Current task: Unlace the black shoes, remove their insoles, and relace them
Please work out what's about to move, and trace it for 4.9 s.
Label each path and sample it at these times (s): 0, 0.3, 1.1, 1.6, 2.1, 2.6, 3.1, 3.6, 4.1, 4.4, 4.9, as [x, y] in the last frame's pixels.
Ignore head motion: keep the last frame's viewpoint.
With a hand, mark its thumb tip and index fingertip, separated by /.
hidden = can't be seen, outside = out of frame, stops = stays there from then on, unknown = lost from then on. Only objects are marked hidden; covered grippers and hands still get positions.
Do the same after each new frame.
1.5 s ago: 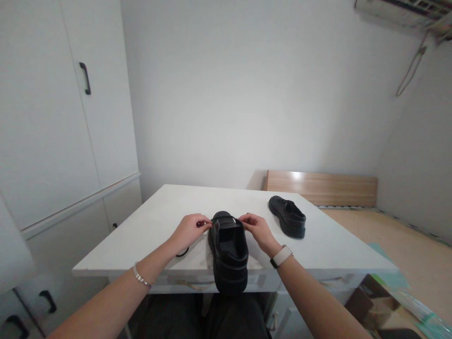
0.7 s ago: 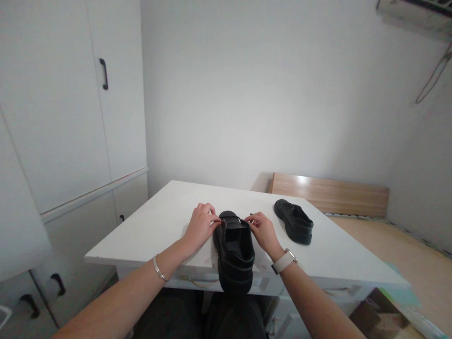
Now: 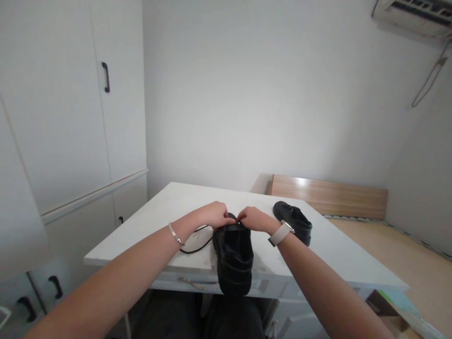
black shoelace: [209, 239] [204, 245] [233, 209] [234, 208] [240, 197] [246, 179] [243, 172] [244, 169] [250, 188] [243, 207] [233, 219]
left hand: [233, 221]/[222, 229] [234, 224]/[229, 222] [240, 195]/[238, 192] [232, 201]/[228, 204] [235, 202]/[232, 205] [235, 198]/[245, 218] [255, 224]/[247, 227] [250, 220]/[240, 208] [260, 165]/[258, 164] [234, 153]/[234, 156] [168, 188]/[170, 192]
right hand: [236, 221]/[238, 225] [232, 219]/[234, 218] [240, 196]/[240, 194] [242, 194]/[245, 195] [254, 168]/[256, 169] [258, 125]/[260, 126] [250, 112]/[252, 115] [252, 106]/[254, 110] [260, 120]/[262, 121] [296, 139]/[299, 143] [311, 202]/[312, 206]

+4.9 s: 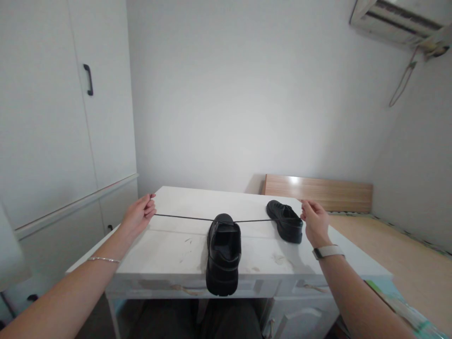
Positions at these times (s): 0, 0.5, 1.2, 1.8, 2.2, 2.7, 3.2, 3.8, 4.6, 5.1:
black shoelace: [225, 220] [224, 223] [224, 223] [224, 222] [224, 222] [224, 224] [224, 223] [228, 225] [226, 224] [232, 212]
left hand: [157, 192]/[159, 197] [210, 225]/[209, 225] [212, 224]/[214, 226] [211, 225]/[215, 226] [212, 226]/[216, 226] [210, 227]/[216, 226] [209, 225]/[218, 223] [219, 225]/[219, 224] [213, 228]/[219, 230] [226, 191]/[227, 192]
right hand: [299, 200]/[301, 203] [239, 227]/[239, 229] [237, 225]/[238, 227] [235, 227]/[238, 230] [234, 225]/[237, 228] [233, 226]/[237, 229] [233, 225]/[236, 229] [234, 226]/[233, 228] [237, 226]/[231, 230] [235, 195]/[235, 196]

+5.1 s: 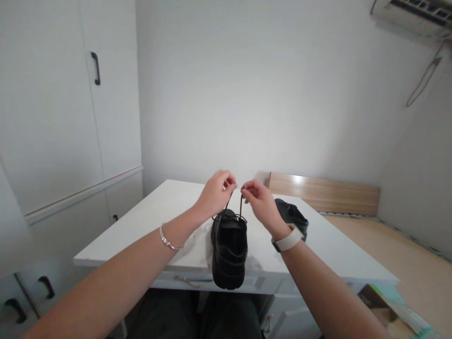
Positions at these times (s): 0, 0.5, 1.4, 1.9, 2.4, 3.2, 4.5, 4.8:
black shoelace: [239, 209] [241, 200] [244, 197] [234, 213] [233, 219] [233, 221] [233, 218] [240, 210]
left hand: [233, 187]/[234, 188] [247, 168]/[243, 167] [248, 178]/[242, 173] [199, 173]/[199, 175] [203, 207]/[202, 208] [217, 223]/[221, 226] [227, 218]/[229, 223] [232, 175]/[232, 178]
right hand: [242, 191]/[242, 192] [246, 168]/[249, 168] [241, 175]/[244, 174] [281, 185]/[281, 186] [264, 216]/[264, 215] [248, 226]/[243, 226] [241, 220]/[237, 224] [246, 181]/[244, 183]

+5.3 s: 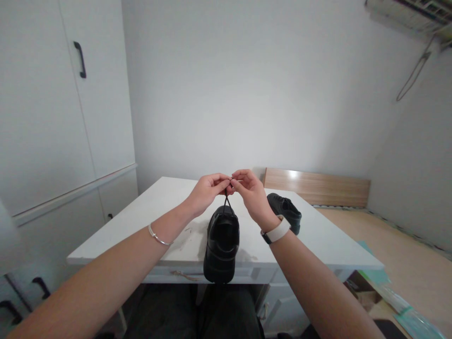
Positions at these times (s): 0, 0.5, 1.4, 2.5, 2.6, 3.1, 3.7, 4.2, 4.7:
black shoelace: [227, 199] [226, 209] [227, 217] [229, 218] [229, 217] [228, 217] [231, 214] [234, 211] [230, 212]
left hand: [234, 181]/[234, 184] [213, 183]/[213, 186] [216, 221]/[219, 225] [218, 218]/[225, 223] [220, 219]/[226, 223] [219, 222]/[225, 226] [227, 198]/[227, 203] [240, 206]/[237, 207] [229, 209]/[232, 210]
right hand: [232, 181]/[234, 178] [252, 188]/[253, 193] [243, 224]/[240, 226] [242, 222]/[237, 225] [242, 221]/[236, 224] [235, 222]/[230, 219] [236, 202]/[231, 204] [229, 195]/[227, 195] [229, 204]/[227, 213]

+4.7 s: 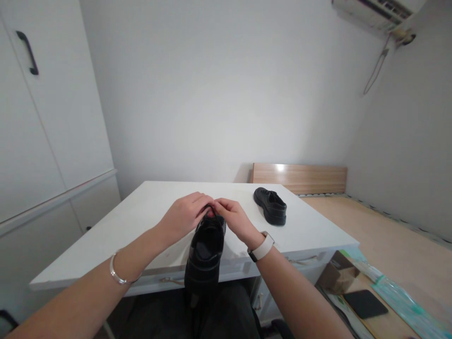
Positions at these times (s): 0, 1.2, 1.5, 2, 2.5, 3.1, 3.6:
black shoelace: [213, 211] [215, 216] [215, 208] [209, 210] [214, 225] [217, 220] [214, 221]
left hand: [211, 208]/[215, 209] [194, 207]/[190, 213] [217, 211]/[214, 210] [214, 208]/[213, 218] [212, 221]/[212, 220] stops
right hand: [211, 203]/[210, 212] [237, 205]/[238, 209] [220, 197]/[221, 202] [216, 207]/[215, 209] [222, 229]/[224, 236] [212, 217]/[210, 219] [213, 220]/[213, 222]

